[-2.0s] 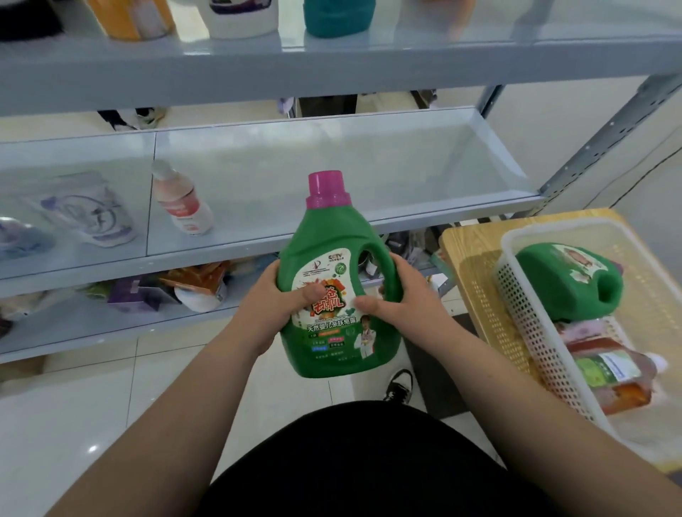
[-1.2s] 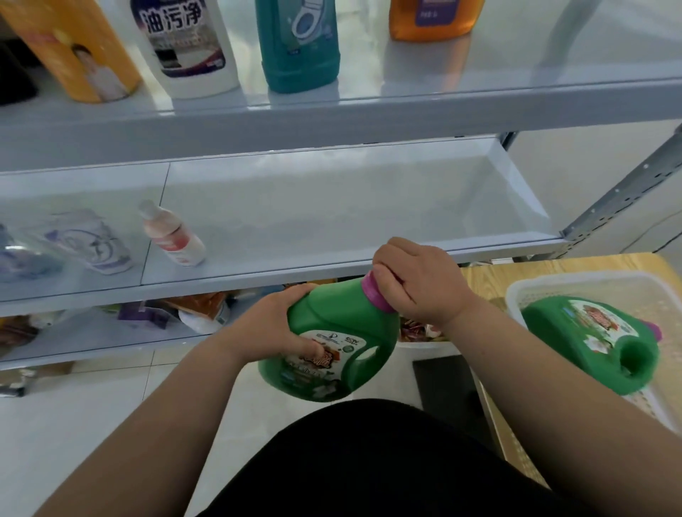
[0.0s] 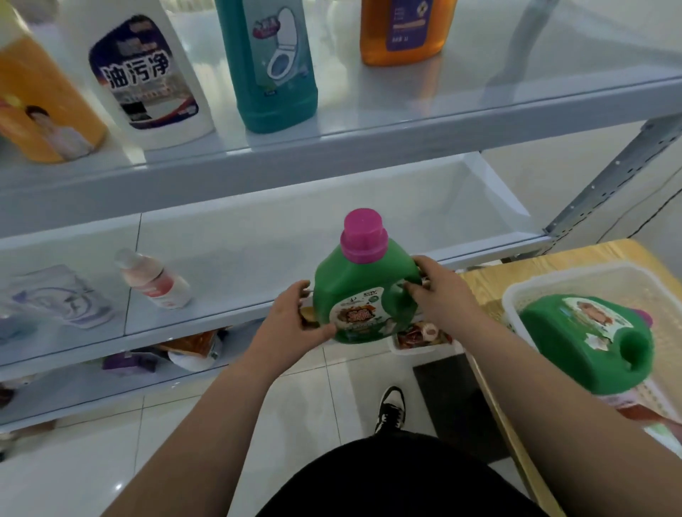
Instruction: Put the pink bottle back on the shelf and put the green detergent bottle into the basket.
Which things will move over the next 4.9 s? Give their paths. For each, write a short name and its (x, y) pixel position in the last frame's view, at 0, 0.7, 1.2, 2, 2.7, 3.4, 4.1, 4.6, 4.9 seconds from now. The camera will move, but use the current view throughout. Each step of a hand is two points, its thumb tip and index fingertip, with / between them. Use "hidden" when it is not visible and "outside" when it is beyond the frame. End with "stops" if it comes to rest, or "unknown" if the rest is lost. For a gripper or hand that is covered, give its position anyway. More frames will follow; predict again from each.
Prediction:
green detergent bottle with pink cap: (364, 284) (357, 230) (364, 229) stops
white plastic basket: (602, 341) (602, 341) (602, 341) (602, 341) (545, 392) (542, 377) (392, 400) (269, 460) (229, 508)
left hand: (338, 328)/(315, 284) (332, 316)/(320, 280) (322, 316)/(326, 296) (518, 342)/(522, 325) (591, 287)/(567, 271) (567, 309)/(554, 305) (314, 485)/(314, 491) outside outside
right hand: (407, 282)/(401, 262) (395, 211)/(391, 197) (396, 255)/(406, 234) (634, 455)/(622, 449) outside outside (580, 466)/(579, 451) (347, 430)/(347, 418) (267, 428)/(268, 426)

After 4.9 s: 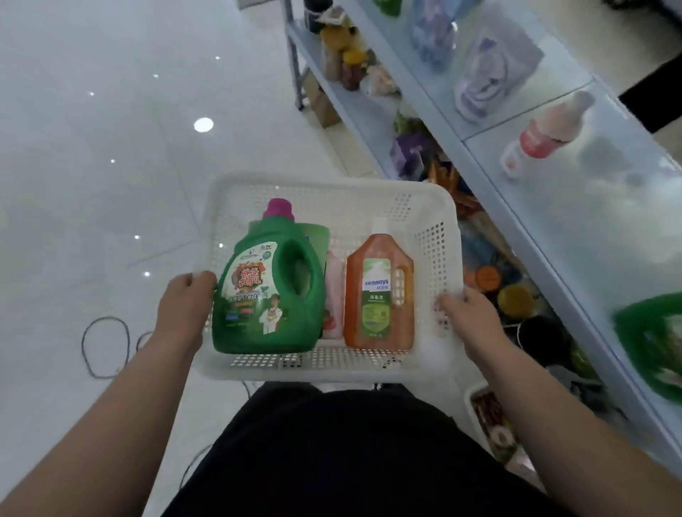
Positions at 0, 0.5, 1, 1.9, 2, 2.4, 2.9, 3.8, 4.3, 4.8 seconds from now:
white plastic basket: (328, 279) (308, 293) (305, 302) (316, 307) (316, 307) (311, 299) (322, 293) (293, 247) (283, 219) (292, 193)
left hand: (208, 278)/(213, 283) (202, 336)/(211, 341) (241, 329)/(244, 327) (272, 326)/(266, 334) (290, 331)/(295, 340) (289, 320)/(287, 327) (303, 327)/(293, 333) (271, 272)/(265, 280) (253, 239)/(248, 246) (251, 199)/(242, 202)
right hand: (439, 298)/(436, 296) (390, 255)/(394, 262) (356, 259)/(357, 258) (343, 276)/(350, 266) (333, 268)/(333, 248) (344, 272)/(344, 255) (357, 303)/(363, 294) (321, 257)/(332, 248) (305, 228)/(319, 220) (300, 205)/(317, 202)

